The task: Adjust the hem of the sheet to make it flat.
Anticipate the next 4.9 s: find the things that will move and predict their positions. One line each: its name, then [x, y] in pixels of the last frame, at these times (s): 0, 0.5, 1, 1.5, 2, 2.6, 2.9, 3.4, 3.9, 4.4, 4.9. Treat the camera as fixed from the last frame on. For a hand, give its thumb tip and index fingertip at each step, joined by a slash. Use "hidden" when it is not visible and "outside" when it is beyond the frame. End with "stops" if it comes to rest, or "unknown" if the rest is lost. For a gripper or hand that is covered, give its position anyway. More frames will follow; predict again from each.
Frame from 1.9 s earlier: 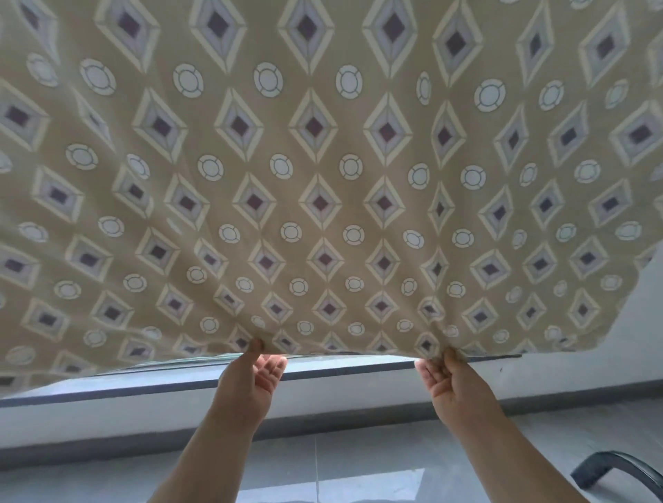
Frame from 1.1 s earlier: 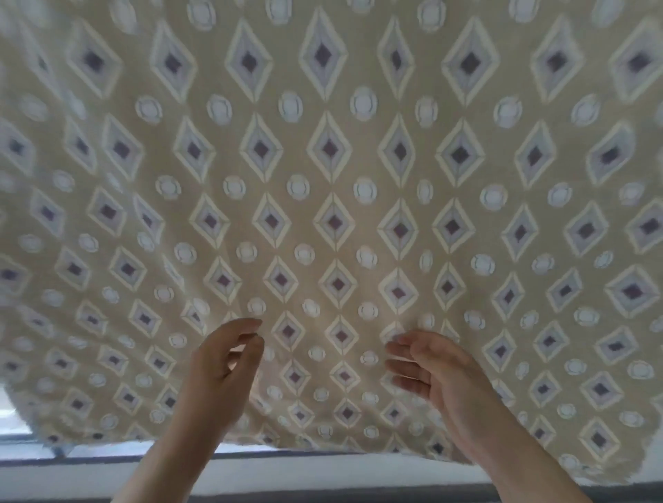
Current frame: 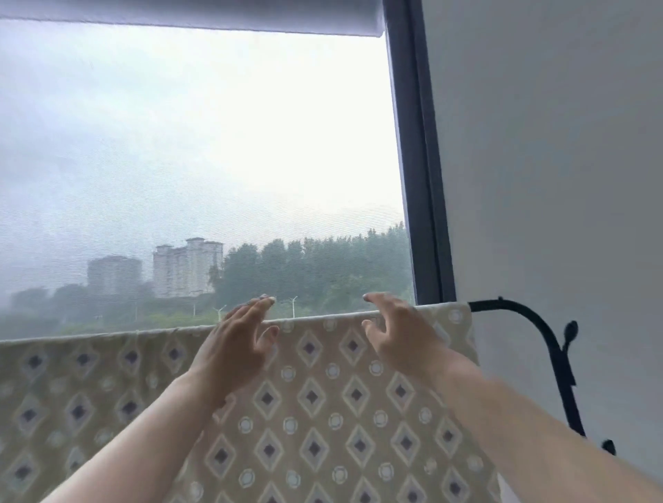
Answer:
beige diamond-patterned sheet: [280, 420] [301, 396] [277, 412] [225, 424] [191, 448] [175, 423] [148, 409] [106, 412] [120, 431] [119, 435] [120, 461]
left hand: [272, 327]/[272, 293] [289, 327]/[269, 336] [225, 338]/[222, 338] [193, 341]/[187, 336] [80, 350]/[63, 352] outside outside outside outside outside outside
right hand: [365, 321]/[362, 292] [393, 319]/[402, 323] [394, 319]/[411, 326] [205, 328]/[224, 330] [177, 337]/[211, 341] [191, 332]/[225, 342] [64, 343]/[82, 339] outside outside outside outside/[16, 348]

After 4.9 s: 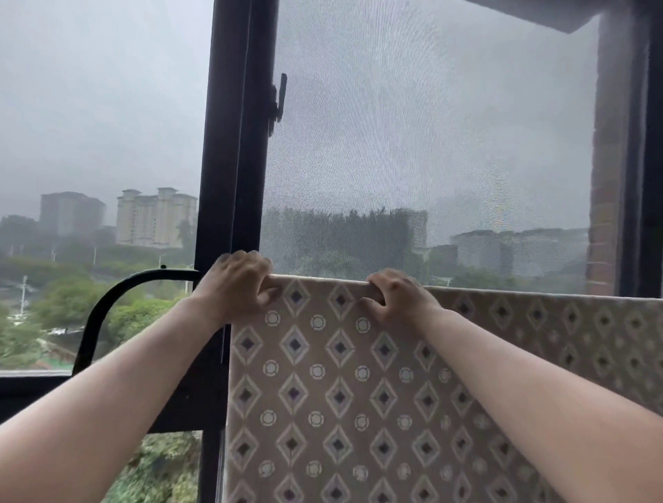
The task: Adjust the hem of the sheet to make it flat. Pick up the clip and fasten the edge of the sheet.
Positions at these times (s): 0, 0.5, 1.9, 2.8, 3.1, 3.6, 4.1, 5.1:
beige diamond-patterned sheet: [430, 399] outside stops
left hand: [279, 289]/[265, 277] [303, 320]/[291, 305] unknown
right hand: [360, 299]/[369, 290] [386, 323]/[385, 300] unknown

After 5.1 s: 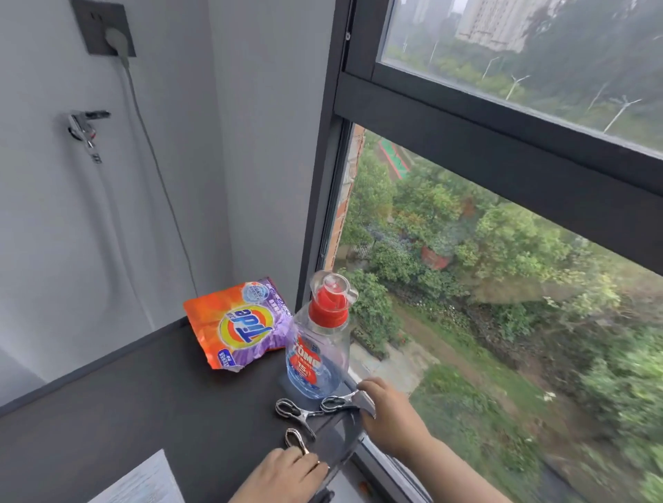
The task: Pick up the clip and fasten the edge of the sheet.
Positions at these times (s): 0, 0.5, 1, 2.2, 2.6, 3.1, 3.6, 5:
silver metal clip: [299, 446] [287, 485] [279, 401] hidden hidden hidden hidden hidden
left hand: [289, 443]/[309, 467] outside/[297, 477] [283, 400]/[281, 373] unknown
right hand: [365, 410]/[353, 388] [367, 411]/[350, 397] [366, 406]/[378, 377] unknown

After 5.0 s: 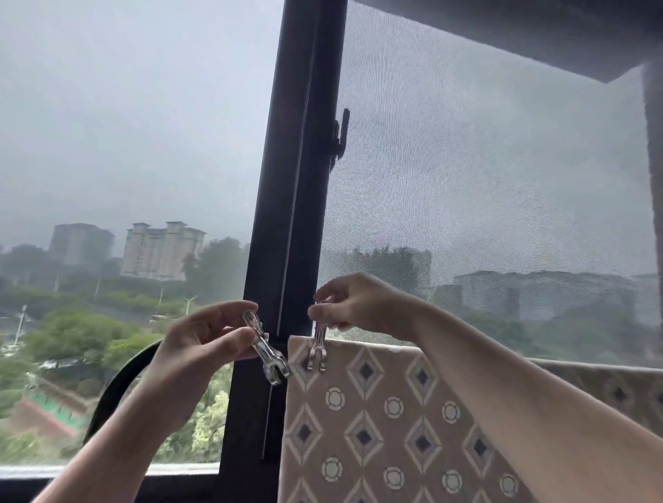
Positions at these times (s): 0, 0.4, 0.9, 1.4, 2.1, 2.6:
silver metal clip: [265, 347] [317, 346] outside outside outside outside
left hand: [255, 342]/[261, 307] [311, 345]/[309, 304] outside/[638, 320] outside outside outside
right hand: [306, 311]/[313, 305] [412, 308]/[397, 285] outside unknown

